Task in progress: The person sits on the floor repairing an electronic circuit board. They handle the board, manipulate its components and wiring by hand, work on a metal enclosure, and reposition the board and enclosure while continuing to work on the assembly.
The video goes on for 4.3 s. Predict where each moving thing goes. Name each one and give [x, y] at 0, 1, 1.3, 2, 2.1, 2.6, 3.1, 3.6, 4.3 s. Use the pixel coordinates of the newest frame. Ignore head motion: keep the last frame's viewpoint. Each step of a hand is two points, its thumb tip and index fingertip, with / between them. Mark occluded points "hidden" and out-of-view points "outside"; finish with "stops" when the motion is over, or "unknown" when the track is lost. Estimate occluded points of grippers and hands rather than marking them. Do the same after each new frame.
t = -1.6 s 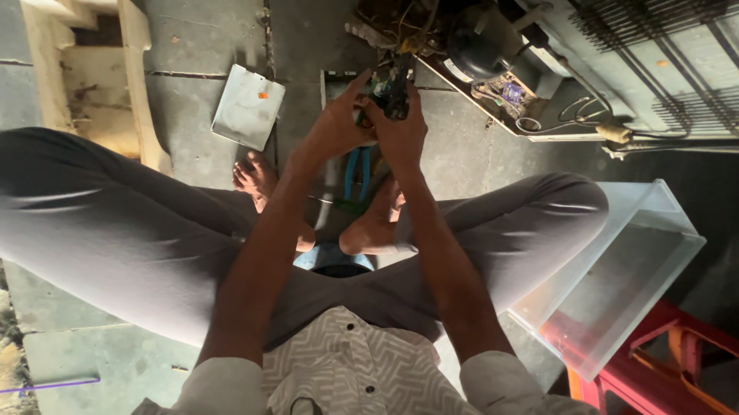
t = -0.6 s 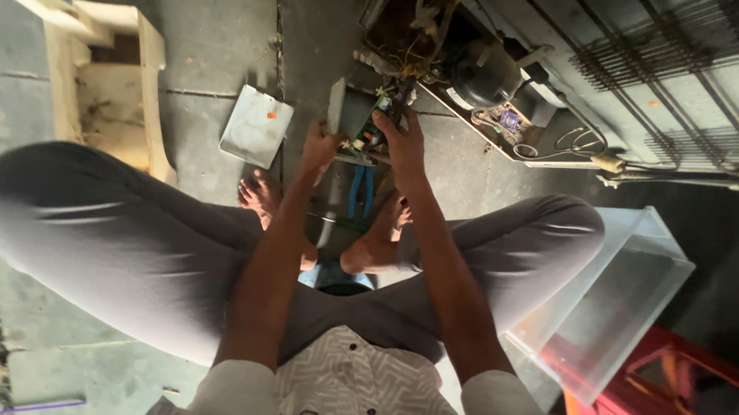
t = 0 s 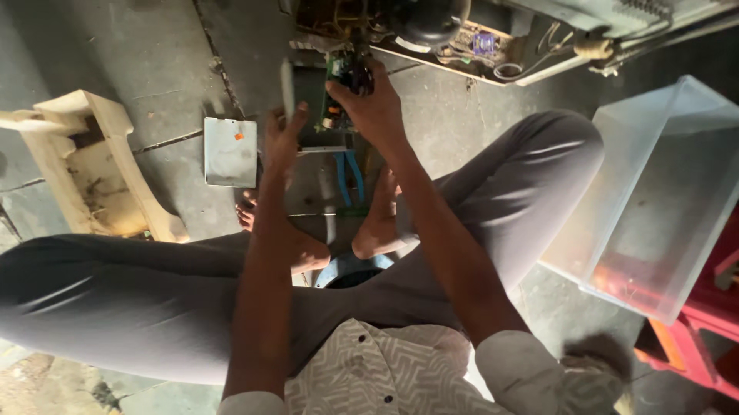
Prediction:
green circuit board with wires: [344, 88] [324, 89] [322, 92] [332, 107] [330, 106] [313, 119] [325, 126] stops
grey metal enclosure box: [316, 108] [322, 101] [323, 105] [339, 103] [341, 101] [325, 110] [337, 116] [336, 117] [338, 111]
left hand: [302, 109]/[292, 109] [297, 110]/[297, 105] [296, 115]/[304, 116] [307, 105]/[312, 109] [310, 103]/[311, 110] [295, 109]/[287, 107] [305, 110]/[302, 111] [303, 121]/[304, 109] [305, 124]/[309, 106]
right hand: [330, 84]/[358, 59] [311, 102]/[345, 76] [309, 105]/[343, 79] [352, 135]/[325, 75] [351, 136]/[326, 70] [330, 152]/[307, 94] [327, 162]/[319, 110] [330, 161]/[312, 112] [341, 159]/[328, 113]

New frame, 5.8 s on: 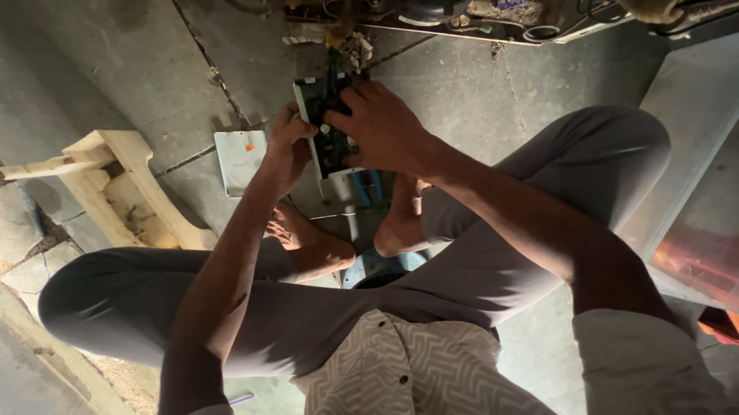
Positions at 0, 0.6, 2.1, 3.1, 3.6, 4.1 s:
grey metal enclosure box: [334, 126] [335, 127] [335, 127] [377, 94] [383, 92] [385, 90]
left hand: [309, 128]/[313, 106] [316, 135]/[312, 104] [314, 127]/[313, 102] [388, 107]/[333, 42] [409, 116]/[318, 56] [402, 112]/[318, 54]
right hand: [349, 160]/[329, 119] [351, 157]/[330, 117] [355, 155]/[330, 115] [425, 26]/[371, 43] [425, 27]/[390, 42] [425, 17]/[386, 31]

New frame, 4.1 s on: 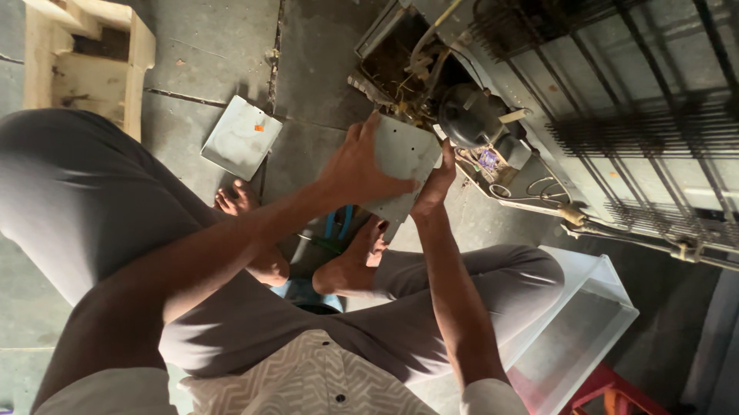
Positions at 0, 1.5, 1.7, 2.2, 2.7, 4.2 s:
grey metal enclosure box: [398, 165] [396, 160] [394, 159] [393, 162] [390, 158] [404, 144]
left hand: [411, 188]/[371, 110] [414, 194]/[368, 106] [411, 193]/[369, 105] [410, 184]/[370, 107] [409, 170]/[363, 107] [400, 217]/[412, 136]
right hand: [447, 140]/[418, 130] [446, 138]/[401, 132] [444, 137]/[397, 133] [453, 135]/[407, 128] [449, 135]/[402, 134] [449, 140]/[415, 125]

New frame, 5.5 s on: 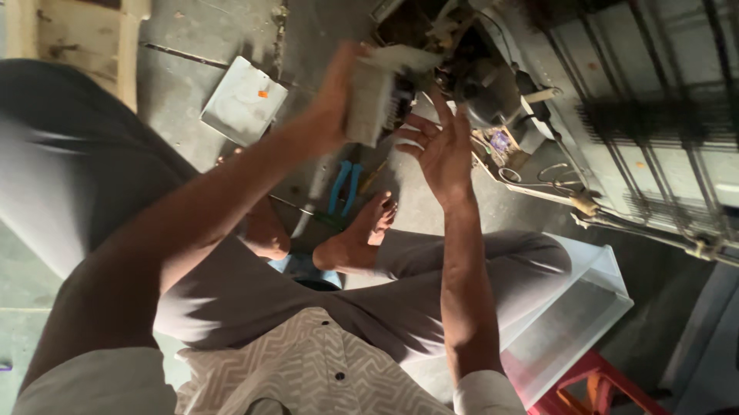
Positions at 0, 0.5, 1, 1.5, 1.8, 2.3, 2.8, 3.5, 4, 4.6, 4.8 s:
green circuit board with wires: [401, 99] [366, 114] [360, 120] [351, 119] [337, 130] hidden hidden hidden hidden hidden hidden
grey metal enclosure box: [381, 95] [350, 106] [350, 107] [348, 110] [349, 113] [348, 116] [349, 115] [354, 115] [352, 116] [369, 122] [375, 123]
left hand: [362, 48]/[393, 78] [312, 80]/[353, 96] [307, 84]/[355, 95] [305, 85]/[348, 102] [306, 95]/[348, 111] [302, 98]/[343, 113] [305, 101]/[347, 117] [314, 103]/[355, 120] [310, 101]/[351, 120] [332, 145]/[337, 125] [347, 120]/[356, 127]
right hand: [465, 110]/[429, 89] [346, 138]/[382, 106] [337, 143]/[376, 111] [354, 136]/[357, 124] [337, 138]/[342, 117] [340, 136]/[341, 118] [335, 133]/[340, 121] [335, 136]/[344, 122] [336, 136]/[339, 123] [367, 144]/[370, 124] [380, 144]/[377, 121]

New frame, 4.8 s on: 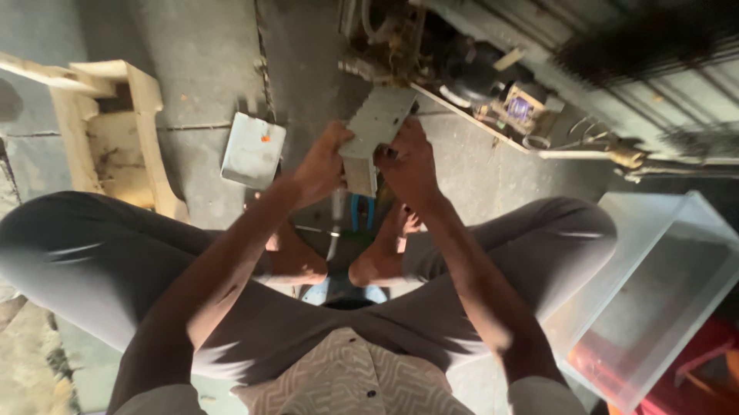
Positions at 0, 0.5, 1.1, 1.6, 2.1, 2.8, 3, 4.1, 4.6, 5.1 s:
green circuit board with wires: hidden hidden hidden hidden hidden [375, 113] [357, 125] [350, 144] [347, 135] [352, 115]
grey metal enclosure box: [373, 133] [392, 123] [378, 128] [378, 120] [384, 117] [359, 113] [348, 120] [350, 139] [350, 139] [347, 120]
left hand: [347, 137]/[359, 140] [378, 129]/[384, 121] [408, 172]/[373, 113] [406, 175]/[390, 136] [410, 172]/[397, 135] [362, 141]/[356, 127] [331, 140]/[338, 136] [333, 169]/[339, 171] [324, 164]/[342, 166] [314, 134]/[295, 122]
right hand: [381, 151]/[371, 130] [418, 142]/[419, 124] [412, 146]/[403, 148] [412, 151]/[390, 144] [416, 152]/[388, 147] [409, 131]/[384, 117] [386, 138]/[387, 116] [375, 144]/[399, 138] [357, 144]/[384, 114] [381, 113]/[404, 107]

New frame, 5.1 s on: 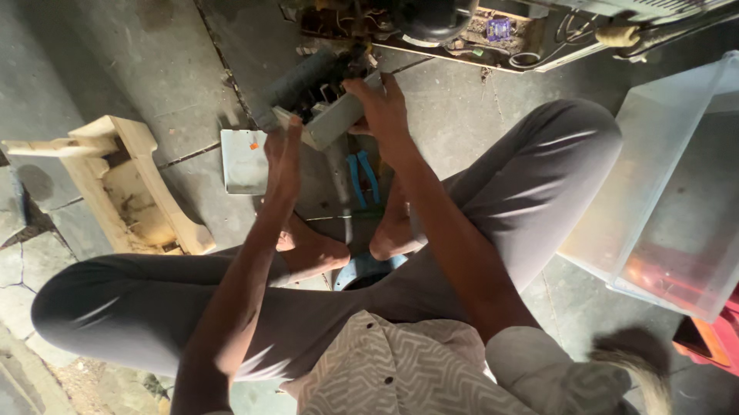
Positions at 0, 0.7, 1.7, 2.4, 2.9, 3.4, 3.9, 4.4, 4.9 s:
grey metal enclosure box: [323, 101] [322, 95] [308, 94] [325, 93] [317, 92] [311, 98] [318, 103] stops
left hand: [296, 126]/[279, 120] [324, 133]/[306, 116] [267, 108]/[281, 99] [294, 109]/[311, 102] [290, 111]/[304, 105] [276, 121]/[291, 112] [284, 118]/[297, 116] [290, 119]/[300, 112] [295, 120]/[302, 117]
right hand: [350, 82]/[377, 70] [366, 79]/[366, 72] [379, 138]/[390, 129] [350, 111]/[334, 119] [319, 144]/[336, 110] [336, 154]/[327, 114] [349, 150]/[336, 124] stops

